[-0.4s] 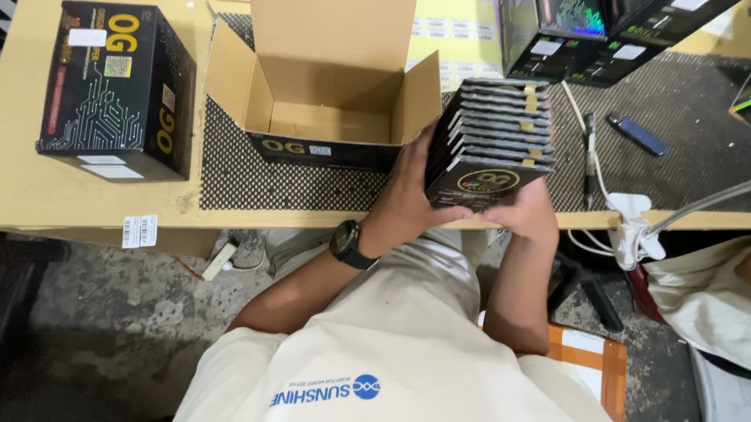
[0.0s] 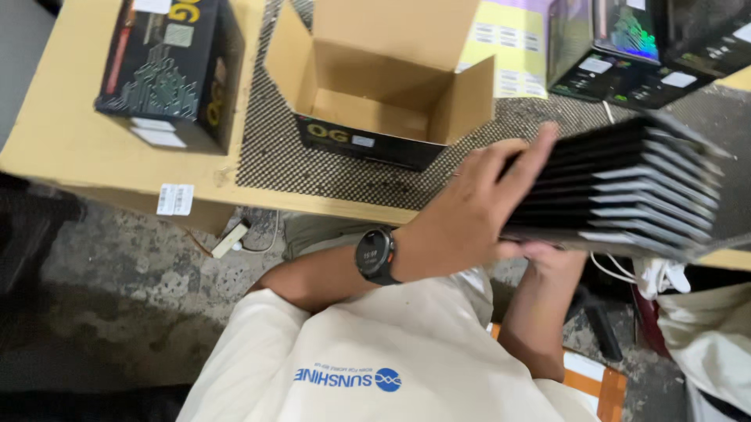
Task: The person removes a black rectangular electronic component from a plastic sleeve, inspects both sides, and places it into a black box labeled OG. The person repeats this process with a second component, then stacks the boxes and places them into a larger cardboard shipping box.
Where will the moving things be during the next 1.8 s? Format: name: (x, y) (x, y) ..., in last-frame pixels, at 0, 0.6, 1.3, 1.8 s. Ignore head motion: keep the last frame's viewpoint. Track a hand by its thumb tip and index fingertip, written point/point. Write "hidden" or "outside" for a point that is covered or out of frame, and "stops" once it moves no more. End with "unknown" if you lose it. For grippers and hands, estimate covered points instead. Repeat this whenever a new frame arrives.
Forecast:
stack of black OG packets: (610, 188) (454, 34) (512, 97) (356, 88)
open black OG cardboard box: (375, 100) (366, 98) (464, 45) (383, 88)
left hand: (553, 265)/(545, 141) (294, 78)/(284, 76) (502, 77)/(484, 41) (292, 82)/(291, 131)
right hand: (523, 249)/(564, 170) (431, 90)/outside (463, 177)/(521, 85) (354, 156)/(384, 62)

